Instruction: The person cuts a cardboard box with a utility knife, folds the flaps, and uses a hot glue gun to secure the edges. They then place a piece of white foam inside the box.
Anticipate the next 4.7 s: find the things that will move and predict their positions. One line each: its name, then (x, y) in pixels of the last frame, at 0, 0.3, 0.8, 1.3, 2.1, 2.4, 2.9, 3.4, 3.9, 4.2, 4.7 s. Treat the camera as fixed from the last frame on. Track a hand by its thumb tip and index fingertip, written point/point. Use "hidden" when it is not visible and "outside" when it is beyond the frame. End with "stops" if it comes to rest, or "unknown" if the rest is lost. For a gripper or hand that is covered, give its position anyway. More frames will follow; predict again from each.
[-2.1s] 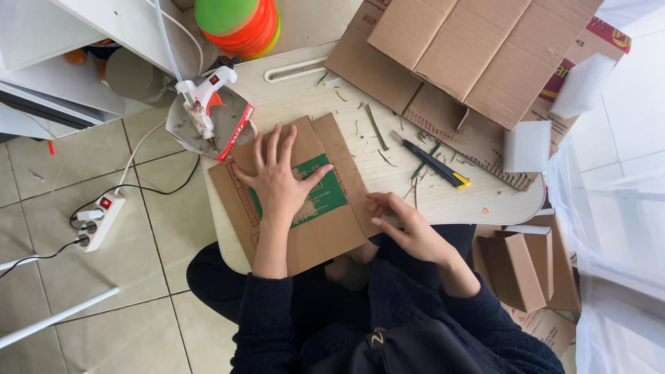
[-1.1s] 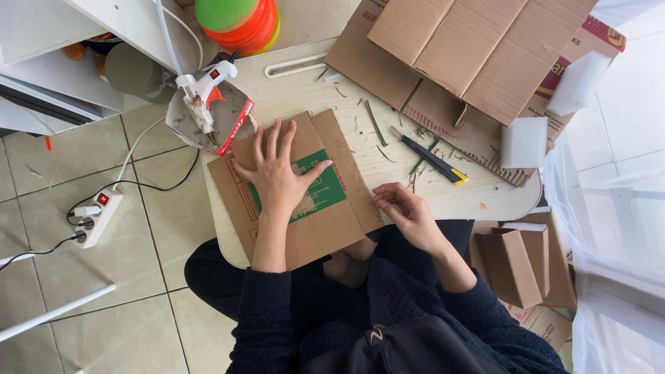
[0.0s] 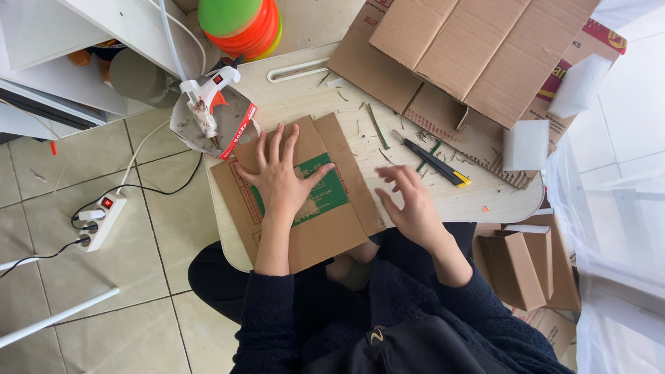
left hand: (330, 171)/(298, 131) (330, 171)/(299, 132) (331, 171)/(300, 133) (330, 171)/(299, 133) (328, 173)/(298, 134) (329, 173)/(298, 134) (330, 173)/(299, 134) (334, 175)/(307, 151) (344, 233)/(302, 148) (342, 232)/(308, 148) (344, 227)/(311, 149)
right hand: (381, 196)/(378, 177) (357, 261)/(356, 196) (357, 257)/(353, 211) (358, 259)/(355, 209) (393, 222)/(391, 206) (397, 215)/(397, 205) (362, 239)/(378, 212) (356, 243)/(380, 215) (356, 242)/(380, 215) (379, 235)/(390, 209) (364, 253)/(380, 211)

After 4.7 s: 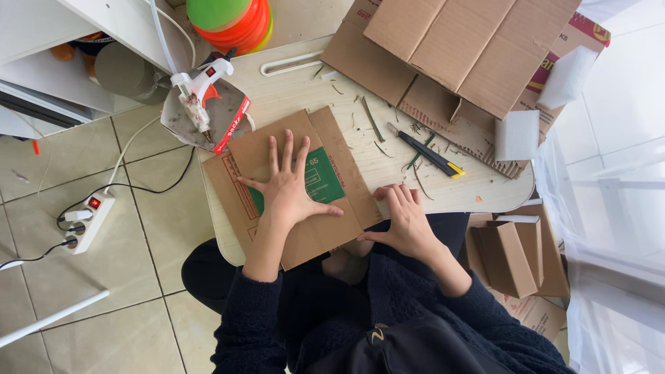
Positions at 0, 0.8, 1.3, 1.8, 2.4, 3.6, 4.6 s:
black and yellow utility knife: (427, 153) (427, 153) (427, 153) (427, 153) (372, 145) (329, 148) (348, 189)
right hand: (361, 246)/(377, 204) (361, 244)/(379, 207) (385, 222)/(398, 198) (404, 178)/(411, 165) (372, 154)/(372, 146) (331, 163)/(325, 145) (357, 209)/(350, 191)

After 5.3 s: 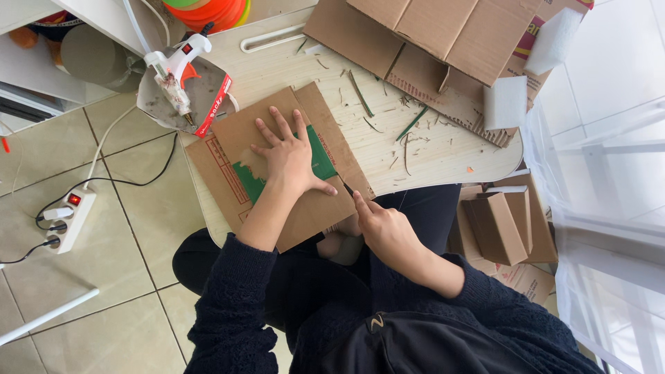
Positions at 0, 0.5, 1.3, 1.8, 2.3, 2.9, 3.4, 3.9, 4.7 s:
black and yellow utility knife: (359, 206) (372, 223) (400, 181) (319, 130) (316, 128) (321, 126) (323, 120) (314, 127) (317, 125)
right hand: (368, 223)/(357, 202) (380, 241)/(369, 223) (403, 198)/(396, 175) (319, 138)/(313, 122) (318, 137)/(312, 120) (321, 139)/(315, 118) (321, 139)/(316, 118) (319, 145)/(309, 119) (324, 140)/(313, 123)

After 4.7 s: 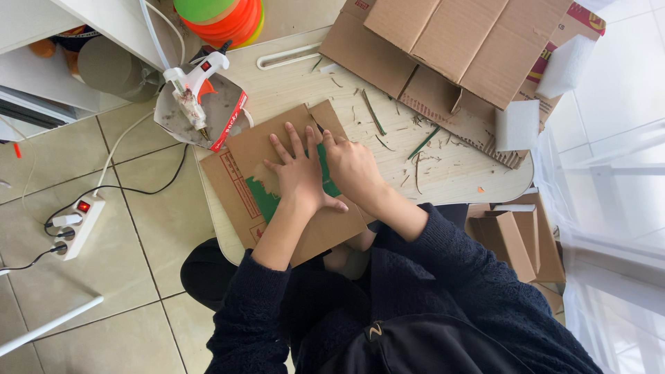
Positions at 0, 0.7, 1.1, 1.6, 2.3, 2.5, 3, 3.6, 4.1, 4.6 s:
black and yellow utility knife: (331, 143) (347, 178) (365, 209) (378, 236) (392, 252) (395, 258) (345, 150) (329, 143) (324, 117) (382, 99)
left hand: (345, 218)/(308, 134) (342, 218)/(306, 133) (343, 218)/(307, 133) (342, 218)/(306, 133) (341, 218)/(306, 133) (341, 217)/(305, 133) (342, 220)/(305, 135) (344, 221)/(306, 136) (344, 219)/(307, 136) (342, 212)/(277, 157)
right hand: (337, 157)/(327, 140) (355, 194)/(347, 177) (371, 224)/(362, 206) (386, 253)/(375, 234) (396, 268)/(386, 253) (403, 275)/(391, 259) (348, 162)/(341, 144) (333, 161)/(325, 140) (328, 127)/(330, 127) (391, 114)/(385, 101)

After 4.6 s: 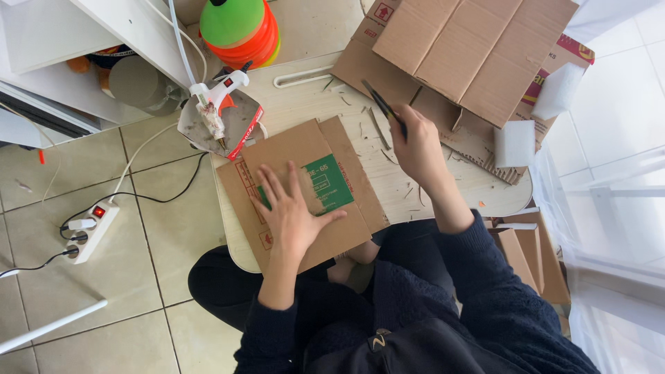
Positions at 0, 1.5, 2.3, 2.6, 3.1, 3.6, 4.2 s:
cardboard piece with torn green label: (306, 194) (520, 30) (491, 40) stops
cardboard sheet with green and red SUN print: (301, 194) (301, 194) (302, 198) (323, 209) (357, 192) (327, 189) (314, 187)
black and yellow utility knife: (389, 112) (395, 156) (395, 156) (395, 156) (395, 156) (395, 156) hidden
small grey and red cardboard tray: (220, 125) (220, 125) (220, 125) (220, 125) (220, 125) (220, 125) (203, 118)
left hand: (348, 218)/(289, 164) (326, 285)/(328, 260) (381, 236)/(366, 209) (380, 286)/(379, 249) (285, 324)/(292, 288) (203, 138)/(161, 125) (220, 147)/(179, 119)
right hand: (396, 127)/(391, 115) (551, 61)/(553, 48) (396, 184)/(382, 175) (380, 200)/(365, 194) (404, 224)/(391, 217) (373, 237)/(361, 229) (246, 119)/(226, 88)

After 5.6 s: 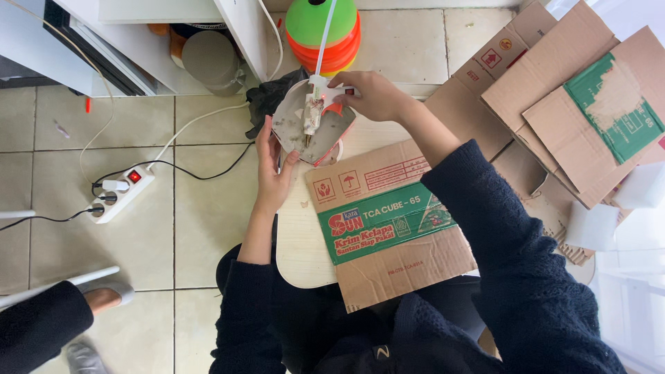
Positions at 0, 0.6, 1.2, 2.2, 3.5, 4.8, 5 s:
white hot glue gun: (320, 101) (317, 99) (314, 94) (308, 103) (306, 100) (316, 93) (327, 96)
left hand: (295, 155)/(269, 124) (295, 155)/(268, 122) (292, 155)/(266, 124) (292, 152)/(265, 121) (289, 153)/(263, 123) (279, 134)/(257, 107) (270, 136)/(255, 115)
right hand: (339, 102)/(331, 93) (355, 96)/(335, 93) (342, 100)/(332, 88) (336, 109)/(324, 99) (343, 101)/(324, 92) (341, 110)/(339, 88) (381, 129)/(376, 108)

